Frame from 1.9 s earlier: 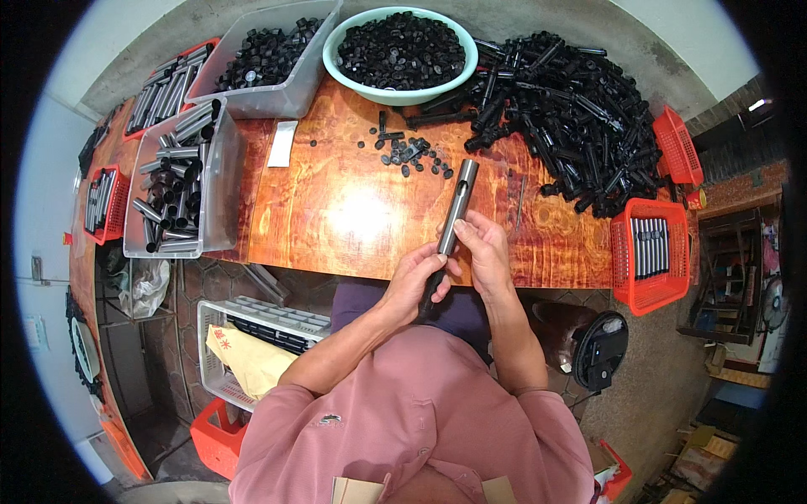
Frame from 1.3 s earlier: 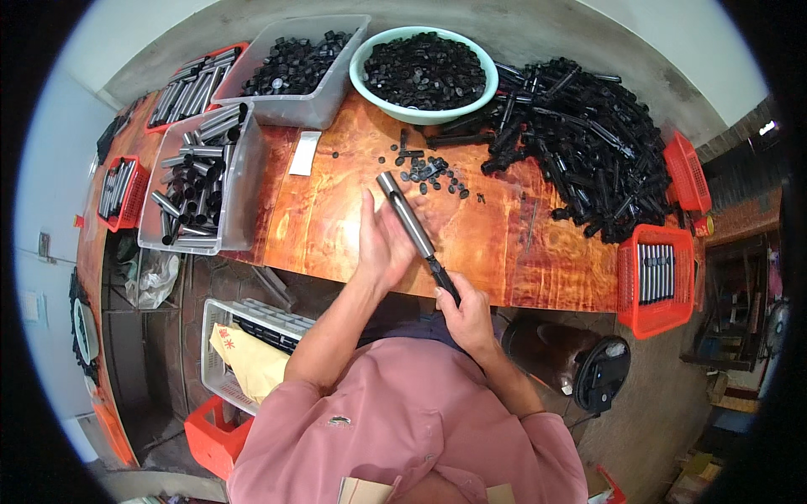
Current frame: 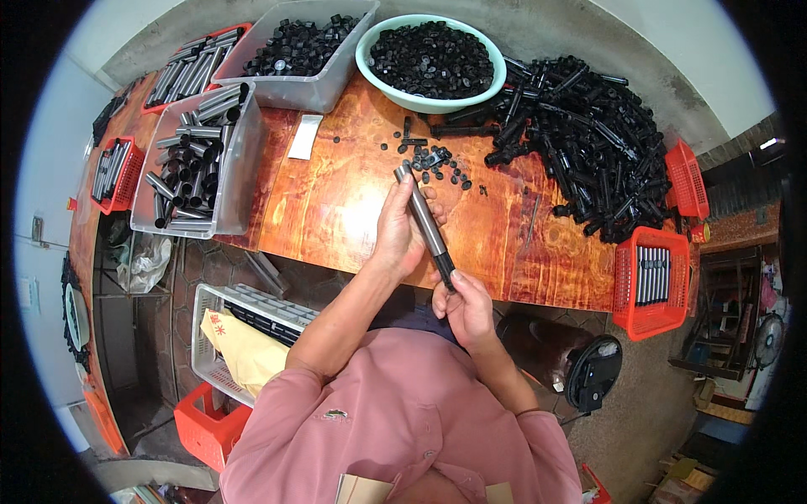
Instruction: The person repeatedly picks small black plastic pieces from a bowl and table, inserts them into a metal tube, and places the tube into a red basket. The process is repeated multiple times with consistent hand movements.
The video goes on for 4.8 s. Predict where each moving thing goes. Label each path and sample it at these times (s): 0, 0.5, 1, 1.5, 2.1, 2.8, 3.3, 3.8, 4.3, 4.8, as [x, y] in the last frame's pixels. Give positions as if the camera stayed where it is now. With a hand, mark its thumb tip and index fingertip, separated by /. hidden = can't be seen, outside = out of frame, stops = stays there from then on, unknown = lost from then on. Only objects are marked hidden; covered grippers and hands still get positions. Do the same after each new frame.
grey metal tube with side hole: [421, 212] [419, 216] [419, 218] [419, 219] [418, 222] [420, 228] [441, 242] [450, 249] [457, 260] [458, 263]
long black plastic insert: [446, 271] [442, 274] [443, 276] [444, 277] [444, 279] [443, 294] [449, 309] [457, 312] [461, 317] [462, 319]
left hand: [401, 174]/[420, 179] [407, 181]/[417, 190] [407, 186]/[421, 190] [407, 187]/[420, 189] [399, 192]/[419, 191] [389, 179]/[424, 191] [409, 189]/[445, 198] [417, 200]/[458, 214] [428, 211]/[466, 226] [428, 215]/[468, 229]
right hand: [455, 270]/[433, 275] [452, 265]/[429, 278] [447, 267]/[437, 284] [445, 267]/[438, 285] [444, 269]/[436, 286] [456, 274]/[453, 258] [464, 300]/[466, 265] [485, 302]/[482, 267] [489, 302]/[487, 261] [491, 297]/[490, 259]

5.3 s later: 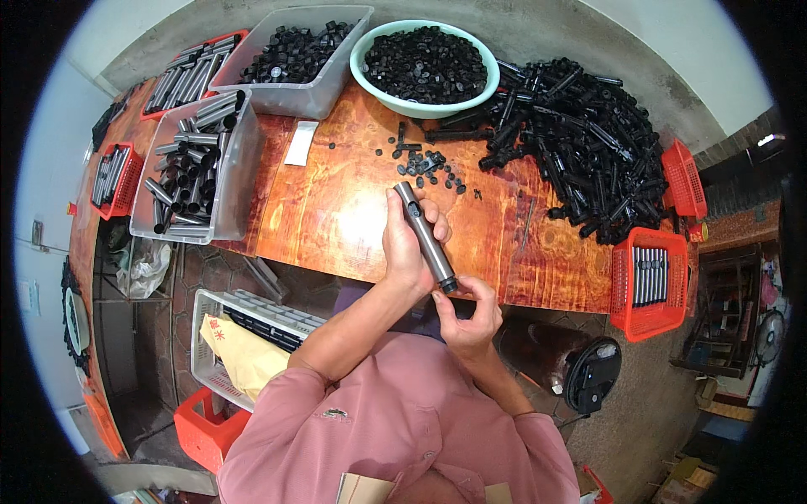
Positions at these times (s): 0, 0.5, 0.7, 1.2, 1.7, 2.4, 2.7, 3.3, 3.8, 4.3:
grey metal tube with side hole: [424, 233] [423, 234] [426, 234] [426, 233] [428, 237] [428, 237] [433, 235] [456, 254] [453, 254] [453, 262]
long black plastic insert: [449, 286] [451, 287] [451, 290] [451, 287] [453, 289] [453, 291] [454, 289] [471, 311] [465, 311] [468, 318]
left hand: [387, 191]/[421, 194] [379, 195]/[420, 193] [382, 194]/[425, 195] [382, 193]/[424, 196] [386, 196]/[428, 200] [388, 196]/[430, 198] [398, 190]/[436, 195] [421, 209]/[461, 218] [423, 206]/[459, 217] [417, 220]/[458, 228]
right hand: [436, 291]/[464, 277] [436, 288]/[456, 273] [435, 289]/[455, 279] [436, 287]/[457, 279] [438, 291]/[459, 281] [439, 290]/[457, 283] [441, 290]/[460, 278] [523, 275]/[487, 250] [522, 271]/[482, 251] [532, 278]/[488, 256]

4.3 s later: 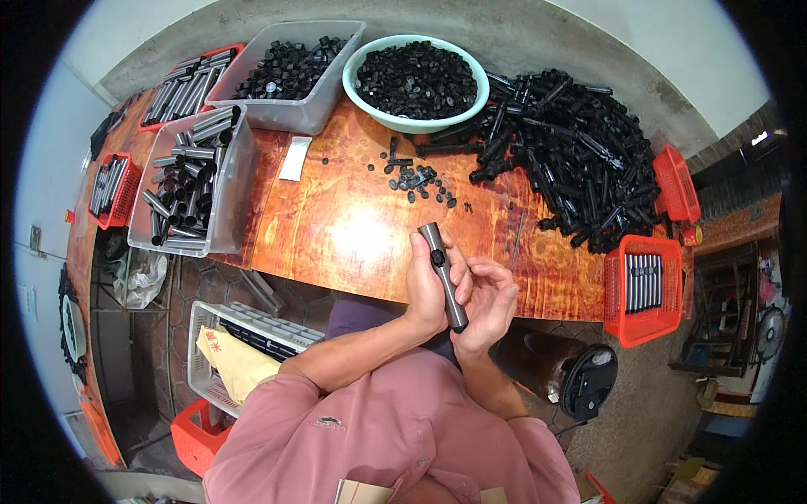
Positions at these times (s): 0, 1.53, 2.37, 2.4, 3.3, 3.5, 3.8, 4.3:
grey metal tube with side hole: [444, 275] [437, 242] [451, 249] [431, 248] [417, 242] [430, 233] [443, 233] [434, 262]
round black end cap: hidden hidden hidden hidden hidden hidden [399, 183] [417, 226]
left hand: [408, 233]/[448, 241] [453, 240]/[444, 239] [323, 58]/[308, 48] [313, 69]/[303, 62] [293, 83]/[290, 87] [300, 69]/[303, 60] [394, 180]/[395, 176] [411, 234]/[407, 223]
right hand: [522, 288]/[478, 268] [424, 242]/[438, 224] [439, 247]/[451, 232] [431, 248]/[444, 232] [416, 248]/[426, 231] [426, 242]/[438, 223] [439, 241]/[447, 220] [423, 274]/[439, 248]

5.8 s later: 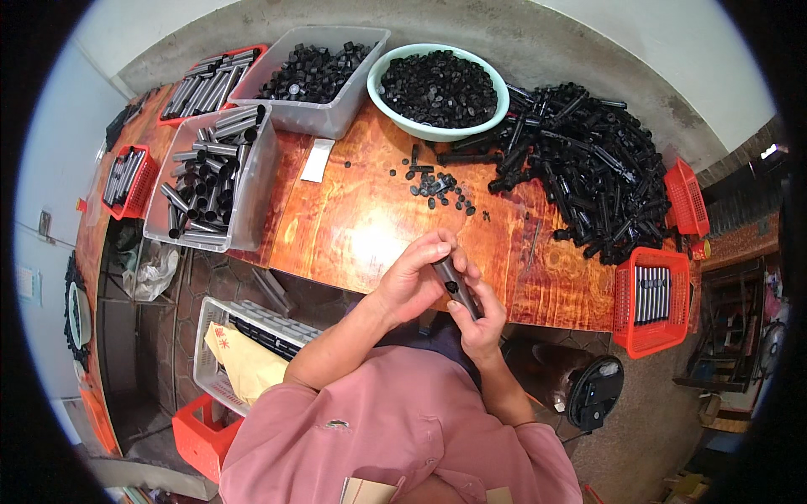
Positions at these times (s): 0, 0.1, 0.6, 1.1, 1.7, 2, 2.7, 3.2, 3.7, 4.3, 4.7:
grey metal tube with side hole: [456, 285] [458, 287] [462, 285] [462, 292] [465, 286] [464, 293] [465, 300] [469, 303] [465, 298] [462, 297] [457, 294]
round black end cap: hidden hidden [454, 261] [460, 285] [452, 255] [452, 265] [453, 274] [462, 282] [455, 274] [448, 268] [442, 263]
left hand: [444, 244]/[449, 247] [444, 246]/[452, 251] [433, 245]/[467, 247] [461, 305]/[478, 272] [453, 261]/[462, 243] [454, 275]/[462, 254] [455, 286]/[465, 264] [426, 242]/[484, 262] [454, 255]/[484, 267] [449, 250]/[477, 250] [443, 249]/[471, 248]
right hand: [450, 301]/[464, 277] [453, 306]/[461, 278] [464, 305]/[461, 274] [459, 311]/[461, 280] [452, 301]/[467, 276] [456, 309]/[464, 282] [456, 318]/[463, 289] [461, 319]/[470, 285] [458, 311]/[469, 282] [455, 312]/[464, 288] [450, 309]/[460, 287]

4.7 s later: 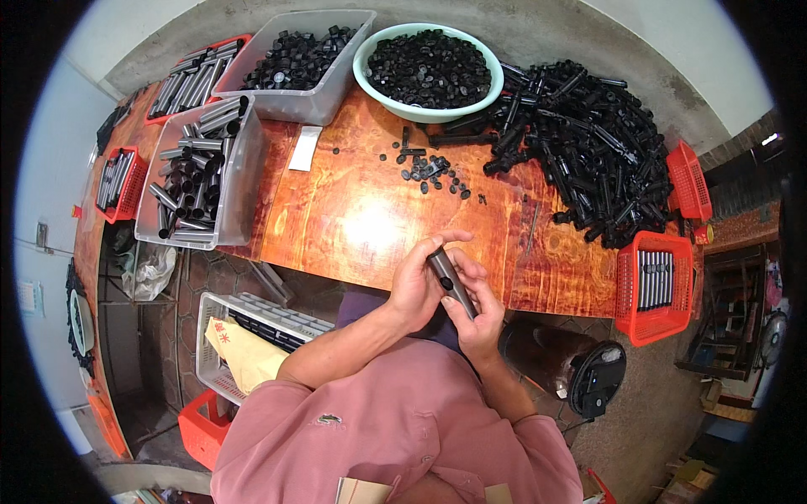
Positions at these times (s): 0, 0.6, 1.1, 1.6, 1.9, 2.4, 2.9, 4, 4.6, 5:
grey metal tube with side hole: [453, 283] [465, 285] [454, 292] [455, 290] [463, 305] [464, 323] hidden [463, 324] [460, 308] [457, 295]
round black end cap: [435, 252] [454, 261] [452, 285] [454, 285] [463, 301] [464, 321] hidden [468, 317] [457, 289] [457, 263]
left hand: [436, 237]/[466, 235] [431, 253]/[470, 248] [480, 290]/[473, 283] [490, 285]/[476, 290] [503, 300]/[482, 311] [499, 330]/[476, 331] [483, 287]/[476, 321] [436, 248]/[492, 279] [477, 284]/[478, 311] [478, 316]/[461, 340]
right hand: [446, 299]/[456, 275] [458, 297]/[466, 270] [450, 302]/[469, 278] [440, 294]/[445, 278] [447, 304]/[449, 297] [441, 303]/[449, 290] [461, 290]/[464, 292] [433, 333]/[451, 336] [429, 314]/[434, 302] [429, 334]/[435, 325]

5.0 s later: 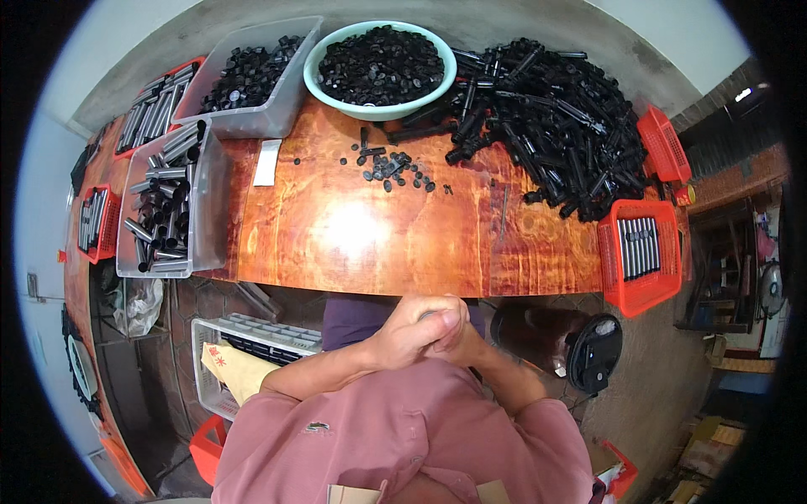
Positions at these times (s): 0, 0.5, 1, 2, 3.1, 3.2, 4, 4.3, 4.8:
grey metal tube with side hole: [433, 290] [427, 276] [424, 268] [373, 244] stops
round black end cap: [428, 258] [424, 227] [414, 221] [366, 200] [363, 200] [362, 200] [364, 199] [364, 199] [371, 198]
left hand: [452, 309]/[439, 335] [409, 224]/[436, 228] [409, 229]/[428, 225] [360, 218]/[377, 213] [358, 217]/[376, 212] [357, 217]/[375, 212] [359, 217]/[377, 211] [359, 217]/[377, 207] [364, 221]/[383, 210]
right hand: [412, 331]/[417, 322] [423, 293]/[413, 291] [439, 274]/[407, 287] [417, 79]/[410, 78] [428, 222]/[427, 203] [431, 228]/[432, 208] [429, 215]/[429, 207] [430, 219]/[440, 212] [424, 222]/[433, 209]

